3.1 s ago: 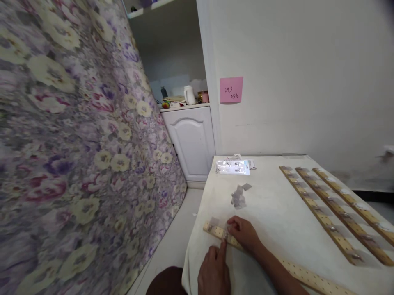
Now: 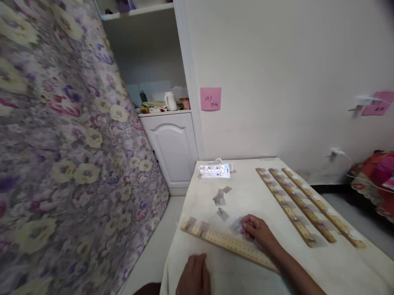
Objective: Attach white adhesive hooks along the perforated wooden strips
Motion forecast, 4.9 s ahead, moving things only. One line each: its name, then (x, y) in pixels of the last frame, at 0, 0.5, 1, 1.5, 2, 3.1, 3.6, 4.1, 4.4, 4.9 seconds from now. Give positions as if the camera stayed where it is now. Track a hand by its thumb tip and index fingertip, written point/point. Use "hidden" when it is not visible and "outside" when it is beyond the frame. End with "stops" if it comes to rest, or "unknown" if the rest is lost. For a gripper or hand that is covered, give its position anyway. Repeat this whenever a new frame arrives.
clear adhesive hook: (237, 226) (226, 259) (227, 271) (225, 245) (221, 240) stops
left hand: (205, 267)/(209, 258) (220, 257)/(222, 254) (224, 265)/(218, 261) (223, 264)/(219, 255) (217, 267)/(219, 253) (217, 276)/(219, 248) stops
right hand: (243, 223)/(243, 227) (240, 255)/(235, 261) (237, 264)/(232, 258) (233, 238)/(226, 235) (224, 231)/(217, 230) (225, 232)/(217, 230) (225, 231)/(217, 229) (223, 231)/(217, 230) (221, 237)/(217, 231) (220, 236)/(216, 230)

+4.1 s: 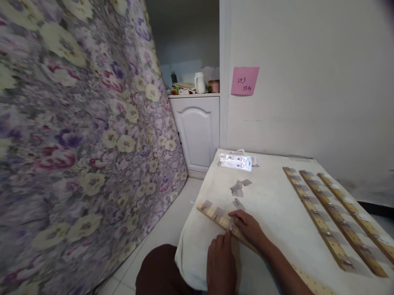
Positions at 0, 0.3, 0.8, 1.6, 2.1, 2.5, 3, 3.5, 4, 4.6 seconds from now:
clear adhesive hook: (238, 203) (238, 203) (238, 203) (238, 203) (238, 203) (238, 203) (239, 203) (259, 224) (250, 234) (248, 233)
left hand: (224, 255)/(230, 232) (224, 254)/(230, 233) (224, 253)/(230, 232) (225, 252)/(230, 233) (224, 252)/(229, 232) (222, 252)/(227, 231) (225, 249)/(227, 230) (229, 252)/(233, 239) (237, 264)/(243, 243) (237, 266)/(246, 242)
right hand: (237, 219)/(230, 216) (233, 223)/(230, 217) (233, 223)/(229, 216) (232, 223)/(229, 213) (236, 216)/(234, 211) (242, 207)/(246, 207) (246, 206)/(244, 205) (264, 221)/(260, 221) (250, 231)/(247, 229) (249, 226)/(244, 226)

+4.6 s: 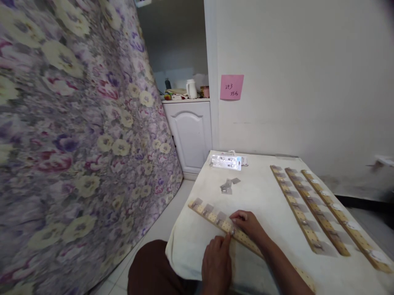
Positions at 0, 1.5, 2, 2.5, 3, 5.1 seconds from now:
left hand: (222, 257)/(231, 235) (223, 255)/(232, 236) (223, 256)/(232, 236) (224, 254)/(231, 235) (223, 255)/(231, 235) (221, 252)/(228, 248)
right hand: (234, 220)/(231, 220) (235, 226)/(231, 220) (234, 227)/(232, 222) (233, 228)/(230, 221) (233, 226)/(230, 220) (262, 207)/(257, 203)

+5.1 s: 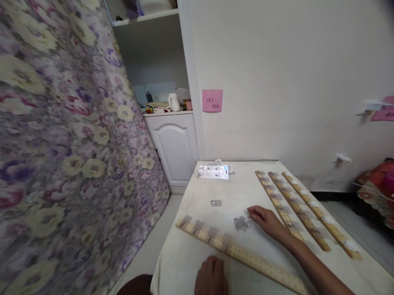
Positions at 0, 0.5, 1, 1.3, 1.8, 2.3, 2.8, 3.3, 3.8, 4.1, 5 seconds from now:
clear adhesive hook: (246, 216) (256, 222) (255, 239) (253, 259) (248, 255) (247, 252) stops
left hand: (216, 276)/(223, 269) (217, 272)/(224, 267) (249, 269)/(249, 263) (251, 261)/(253, 273) (243, 260)/(244, 273) (244, 258)/(244, 270) (244, 266)/(245, 274) (241, 289)/(246, 262) (240, 286)/(245, 260) stops
right hand: (252, 217)/(247, 213) (262, 224)/(261, 226) (258, 242)/(259, 243) (256, 255)/(257, 254) (253, 249)/(252, 249) (251, 245)/(250, 246) (251, 246)/(251, 247) (251, 245)/(250, 246) (252, 245)/(248, 242) (247, 248)/(246, 244) (247, 250)/(248, 244)

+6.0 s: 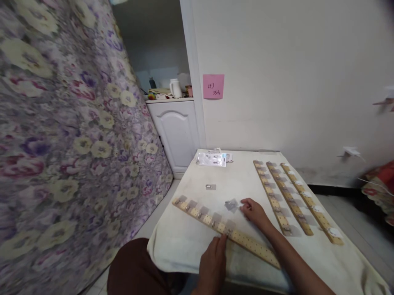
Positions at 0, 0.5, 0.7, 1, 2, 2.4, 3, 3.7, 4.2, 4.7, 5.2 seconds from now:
clear adhesive hook: (233, 203) (240, 207) (244, 216) (248, 235) (246, 238) stops
left hand: (218, 255)/(225, 236) (218, 255)/(226, 236) (221, 250)/(226, 239) (232, 243)/(244, 252) (241, 252)/(238, 249) (238, 265)/(244, 245) (238, 265)/(245, 244) (239, 263)/(245, 243) (238, 265)/(245, 245) (239, 263)/(244, 246) (237, 261)/(243, 246)
right hand: (241, 208)/(240, 205) (246, 208)/(247, 209) (251, 215)/(253, 216) (256, 235)/(257, 234) (251, 231)/(246, 229) (251, 231)/(247, 228) (251, 231)/(246, 228) (247, 236)/(246, 228) (248, 237)/(246, 229) (247, 237)/(246, 229) (247, 237)/(244, 225)

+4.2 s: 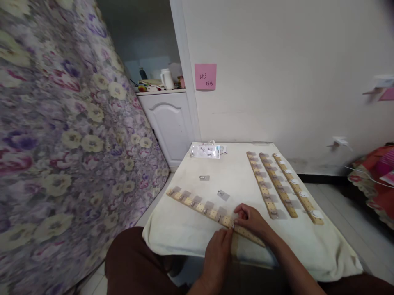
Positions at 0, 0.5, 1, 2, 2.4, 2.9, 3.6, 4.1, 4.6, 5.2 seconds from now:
clear adhesive hook: (223, 195) (223, 195) (223, 195) (223, 194) (224, 195) (252, 213) (249, 227) stops
left hand: (228, 247)/(234, 230) (228, 246)/(234, 230) (227, 243)/(233, 230) (222, 247)/(230, 246) (223, 246)/(229, 248) (223, 245)/(232, 245) (238, 253)/(248, 236) (239, 252)/(249, 233) (241, 250)/(249, 232) (241, 250)/(248, 232)
right hand: (237, 222)/(236, 215) (236, 222)/(235, 215) (236, 223)/(234, 212) (227, 198)/(229, 195) (228, 197)/(228, 195) (252, 207)/(253, 210) (249, 221)/(245, 220) (247, 221)/(245, 219) (247, 219)/(244, 218) (248, 227)/(243, 218)

